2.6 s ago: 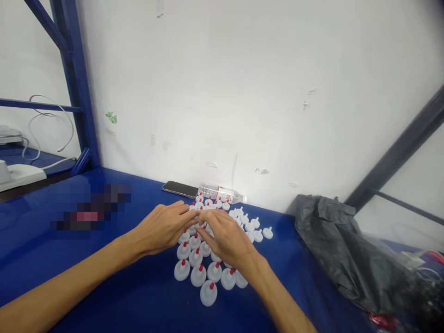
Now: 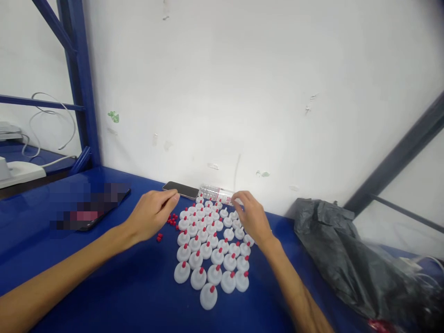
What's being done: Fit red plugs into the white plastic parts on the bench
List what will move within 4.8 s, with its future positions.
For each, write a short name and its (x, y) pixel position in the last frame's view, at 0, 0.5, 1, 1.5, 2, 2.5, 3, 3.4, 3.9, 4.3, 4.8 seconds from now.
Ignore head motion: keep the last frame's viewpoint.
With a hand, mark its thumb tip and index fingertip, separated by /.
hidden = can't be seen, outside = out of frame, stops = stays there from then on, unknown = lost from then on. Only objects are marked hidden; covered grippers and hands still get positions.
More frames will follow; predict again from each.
white plastic nozzle cap: hidden hidden (225, 215) (214, 216) (203, 226) (229, 217) hidden hidden hidden hidden hidden
white plastic nozzle cap: hidden hidden hidden hidden hidden hidden hidden (221, 209) (203, 224) (196, 217) hidden
left hand: (177, 196)/(166, 210) (168, 216)/(169, 224) (169, 213)/(169, 222) (189, 214)/(191, 214) (192, 217)/(187, 229) (166, 217)/(158, 222) (170, 212)/(164, 222) (186, 210)/(178, 221) (192, 220)/(187, 230) (190, 209)/(177, 226) (172, 217)/(169, 226)
right hand: (232, 201)/(226, 201) (234, 209)/(227, 205) (221, 213)/(220, 225) (212, 219)/(204, 212) (201, 225)/(193, 221) (226, 212)/(221, 215) (218, 216)/(211, 216) (218, 212)/(215, 207) (199, 226)/(193, 231) (209, 218)/(197, 226) (223, 212)/(215, 213)

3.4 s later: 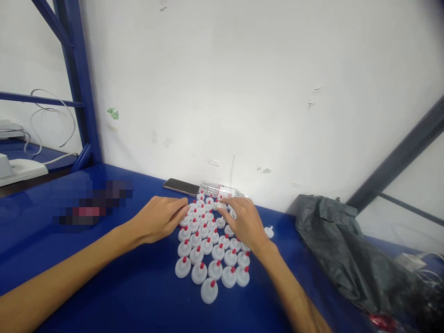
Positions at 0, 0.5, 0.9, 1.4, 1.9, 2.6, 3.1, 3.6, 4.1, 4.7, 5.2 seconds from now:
white plastic nozzle cap: (221, 206) (203, 221) (195, 213) hidden hidden hidden hidden hidden hidden hidden hidden
white plastic nozzle cap: hidden hidden hidden hidden (232, 213) (208, 217) (196, 211) hidden hidden hidden hidden
left hand: (186, 207)/(178, 219) (192, 217)/(187, 227) (190, 206)/(177, 223) (172, 214)/(169, 223) (172, 217)/(169, 222) (192, 213)/(189, 216) (193, 209)/(184, 225) (169, 210)/(165, 218) (169, 214)/(166, 221) (171, 212)/(169, 219) (176, 209)/(172, 218)
right hand: (218, 208)/(215, 204) (199, 222)/(193, 228) (209, 215)/(197, 222) (223, 209)/(216, 210) (222, 210)/(217, 216) (207, 220)/(199, 220) (198, 219)/(186, 228) (224, 209)/(218, 210) (216, 214)/(216, 226) (233, 208)/(230, 216) (248, 241)/(248, 245)

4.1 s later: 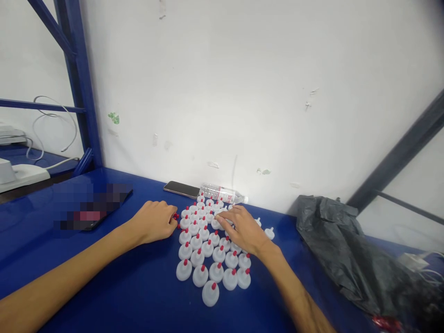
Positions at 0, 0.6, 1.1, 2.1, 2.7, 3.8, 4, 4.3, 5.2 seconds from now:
white plastic nozzle cap: hidden hidden (252, 241) (220, 216) hidden hidden hidden hidden hidden
white plastic nozzle cap: hidden hidden hidden hidden (253, 232) (209, 233) (208, 233) (244, 213) hidden
left hand: (170, 217)/(167, 224) (171, 214)/(170, 222) (176, 211)/(173, 221) (184, 214)/(173, 232) (173, 222)/(165, 231) (197, 233)/(193, 240) (197, 230)/(189, 243) (177, 207)/(168, 218) (178, 209)/(173, 220)
right hand: (216, 216)/(217, 228) (233, 210)/(230, 217) (249, 243)/(249, 247) (217, 223)/(211, 213) (250, 241)/(248, 241) (194, 243)/(198, 230) (201, 238)/(201, 229) (238, 214)/(237, 212) (227, 223)/(227, 225)

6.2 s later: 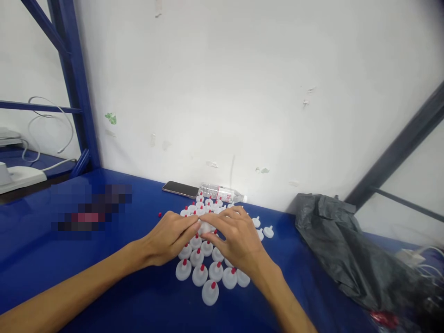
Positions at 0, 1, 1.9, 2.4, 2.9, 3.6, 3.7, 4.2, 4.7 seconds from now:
white plastic nozzle cap: hidden (227, 229) (207, 234) (205, 230) (221, 214) hidden hidden hidden hidden
left hand: (193, 220)/(182, 237) (173, 216)/(167, 224) (192, 234)/(194, 239) (192, 227)/(188, 239) (178, 191)/(161, 206) (167, 214)/(161, 222) (168, 212)/(164, 221) (172, 211)/(168, 220) (188, 221)/(188, 229)
right hand: (206, 226)/(201, 218) (219, 232)/(217, 230) (197, 237)/(195, 227) (198, 235)/(195, 221) (225, 212)/(217, 209) (214, 230)/(214, 231) (215, 230)/(214, 233) (204, 235)/(199, 235) (204, 232)/(192, 229)

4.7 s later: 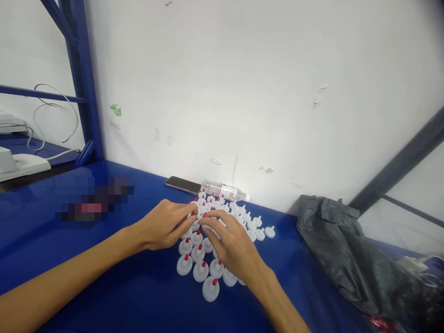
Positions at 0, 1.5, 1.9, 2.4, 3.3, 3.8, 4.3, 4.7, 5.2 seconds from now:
left hand: (190, 217)/(190, 225) (191, 216)/(197, 221) (194, 214)/(198, 223) (202, 215)/(201, 219) (170, 208)/(171, 213) (169, 211)/(169, 215) (170, 209)/(171, 214) (172, 207)/(172, 213) (187, 204)/(188, 208)
right hand: (206, 228)/(195, 224) (207, 226)/(201, 235) (207, 225)/(202, 230) (204, 226)/(202, 211) (199, 218)/(196, 218) (200, 217)/(199, 219) (198, 220)/(200, 230) (204, 215)/(202, 223) (205, 216)/(197, 212)

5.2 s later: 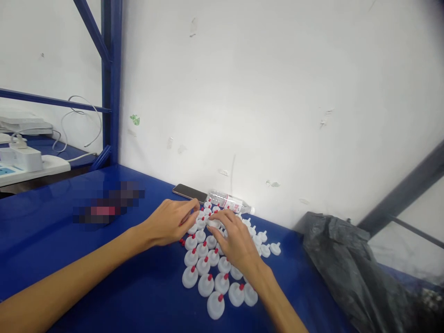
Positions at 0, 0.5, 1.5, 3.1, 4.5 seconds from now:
left hand: (195, 213)/(195, 217) (202, 220)/(196, 225) (175, 213)/(175, 219) unknown
right hand: (212, 226)/(205, 222) (208, 230)/(203, 219) (215, 220)/(209, 221) (231, 202)/(224, 192) (215, 206)/(210, 202)

